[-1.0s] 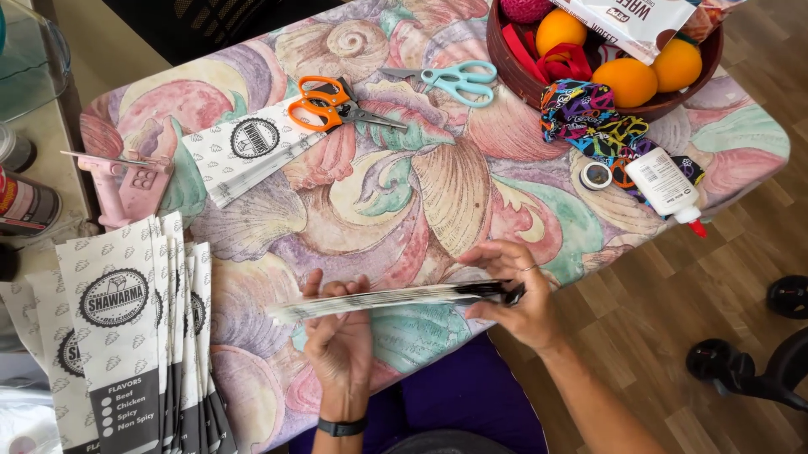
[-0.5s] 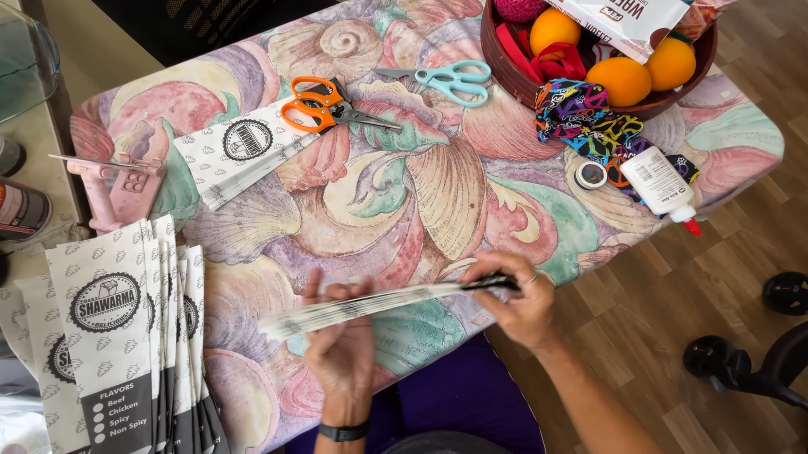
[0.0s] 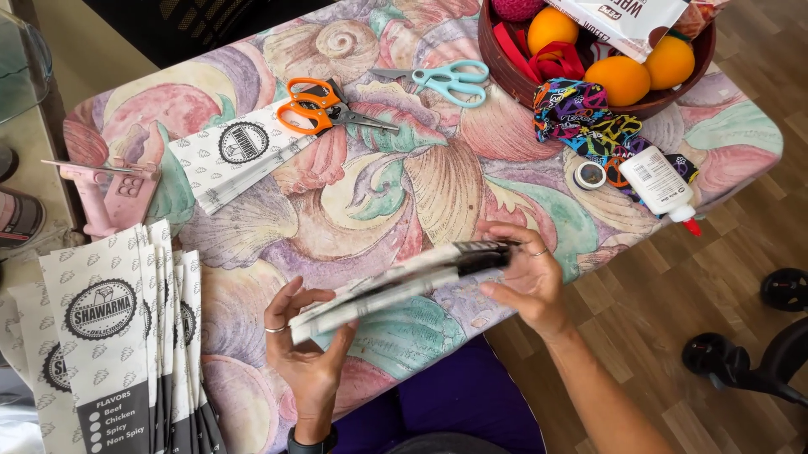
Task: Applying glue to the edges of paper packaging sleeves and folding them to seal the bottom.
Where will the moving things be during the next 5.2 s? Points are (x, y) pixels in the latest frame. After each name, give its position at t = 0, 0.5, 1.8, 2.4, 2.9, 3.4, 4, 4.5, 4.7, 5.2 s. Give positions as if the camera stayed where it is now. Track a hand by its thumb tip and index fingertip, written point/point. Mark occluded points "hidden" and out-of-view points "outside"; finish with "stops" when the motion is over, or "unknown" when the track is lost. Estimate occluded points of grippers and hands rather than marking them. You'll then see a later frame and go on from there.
left hand: (351, 316)/(298, 280) (353, 309)/(311, 268) (352, 302)/(321, 265) (352, 294)/(324, 256) stops
right hand: (482, 289)/(495, 231) (519, 226)/(515, 215) (520, 237)/(514, 231) (504, 292)/(499, 234) (534, 238)/(524, 236) (519, 248)/(514, 242) (516, 256)/(511, 251) (521, 258)/(524, 239) (513, 254)/(520, 242) (508, 255)/(524, 239)

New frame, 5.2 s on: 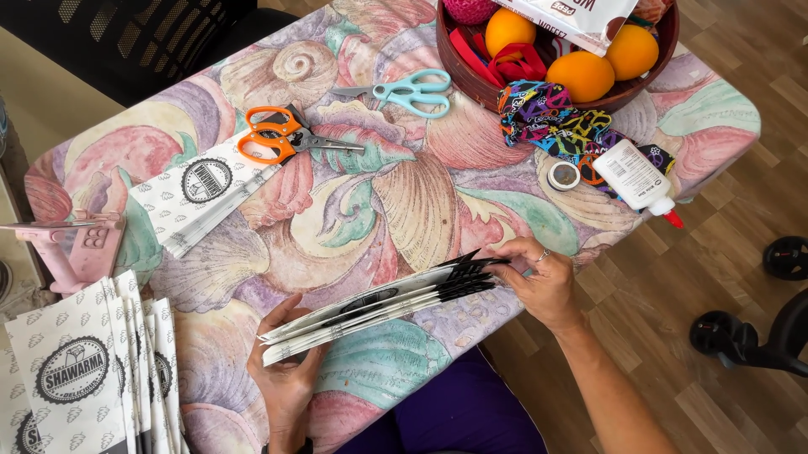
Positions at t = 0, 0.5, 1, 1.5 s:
right hand: (486, 268)/(500, 252) (496, 270)/(498, 255) (503, 268)/(497, 257) (513, 263)/(506, 261)

